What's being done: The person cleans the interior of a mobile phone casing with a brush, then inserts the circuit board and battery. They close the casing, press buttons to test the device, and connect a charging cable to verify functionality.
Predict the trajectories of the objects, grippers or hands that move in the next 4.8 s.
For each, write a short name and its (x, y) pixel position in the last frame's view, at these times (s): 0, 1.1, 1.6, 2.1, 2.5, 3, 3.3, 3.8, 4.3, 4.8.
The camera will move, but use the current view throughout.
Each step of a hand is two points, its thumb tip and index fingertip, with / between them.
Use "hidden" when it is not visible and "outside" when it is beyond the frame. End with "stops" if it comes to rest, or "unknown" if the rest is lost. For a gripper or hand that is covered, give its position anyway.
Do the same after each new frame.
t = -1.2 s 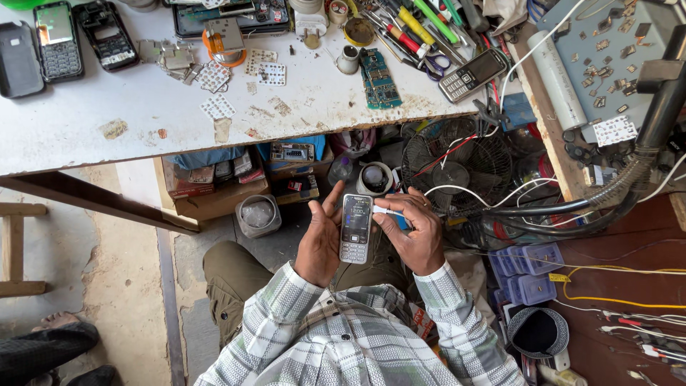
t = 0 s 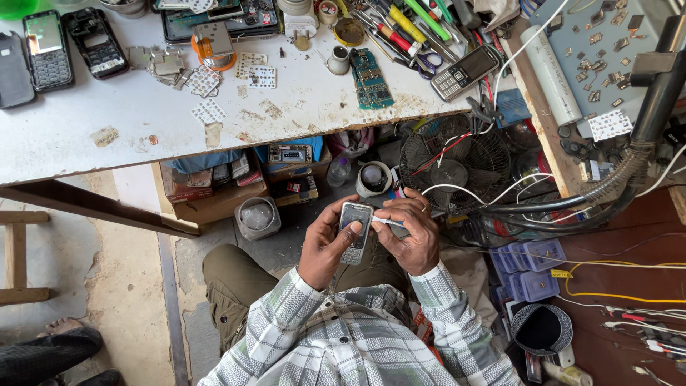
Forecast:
silver keypad phone with red back: (354, 233) (280, 219) outside outside outside outside outside outside hidden hidden
gray and black keypad phone: (467, 73) (467, 73) (467, 73) (467, 73) (467, 73) (461, 72) (462, 77) (445, 148) (382, 193) (364, 211)
white charging cable: (452, 187) (458, 185) (466, 175) (490, 200) (497, 173) (491, 162) (493, 165) (496, 156) (464, 193) (464, 185)
left hand: (357, 225)/(356, 199) (266, 201)/(285, 171) (41, 138)/outside unknown
right hand: (374, 224)/(380, 214) (413, 202)/(420, 191) (423, 181)/(426, 177) (434, 156)/(437, 150) (430, 91)/(508, 61) (444, 70)/(525, 47) (455, 89)/(529, 65) (454, 151)/(500, 116) (390, 207)/(421, 161) (389, 201)/(394, 190)

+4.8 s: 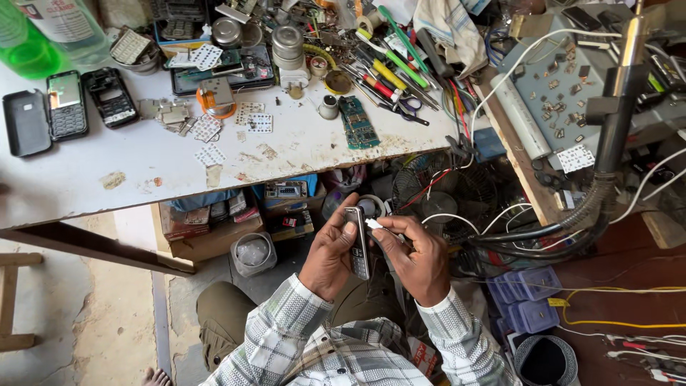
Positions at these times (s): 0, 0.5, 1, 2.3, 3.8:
gray and black keypad phone: (357, 242) (358, 244) (364, 247) (436, 138) (438, 117)
white charging cable: (450, 216) (461, 219) (463, 219) (515, 200) (484, 189)
left hand: (354, 224)/(356, 196) (363, 230)/(352, 196) (370, 231)/(357, 195) (421, 141)/(405, 87) (295, 263)/(286, 228)
right hand: (380, 233)/(384, 222) (385, 235)/(387, 222) (391, 234)/(394, 220) (411, 170)/(462, 104) (402, 173)/(446, 143)

